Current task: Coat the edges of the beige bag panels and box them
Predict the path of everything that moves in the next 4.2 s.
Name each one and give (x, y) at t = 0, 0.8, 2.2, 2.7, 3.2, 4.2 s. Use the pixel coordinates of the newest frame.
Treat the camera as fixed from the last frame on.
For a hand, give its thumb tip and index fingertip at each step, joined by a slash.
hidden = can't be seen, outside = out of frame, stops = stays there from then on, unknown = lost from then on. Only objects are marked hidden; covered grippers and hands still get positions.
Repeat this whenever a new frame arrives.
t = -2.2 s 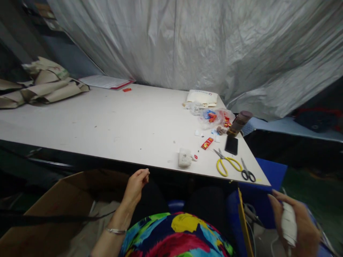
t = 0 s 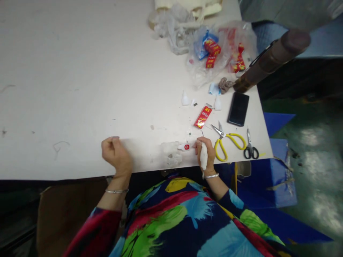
white handheld tool with metal tip: (204, 156) (201, 159) (207, 182) stops
small white glue bottle with red label: (185, 147) (186, 147) (190, 164) stops
left hand: (114, 139)/(119, 138) (128, 101)/(113, 96) (129, 99)/(113, 94) (130, 100)/(113, 95) (130, 100)/(113, 95) (129, 98)/(111, 98)
right hand: (197, 142)/(197, 141) (187, 149)/(189, 143) (188, 168)/(190, 163) stops

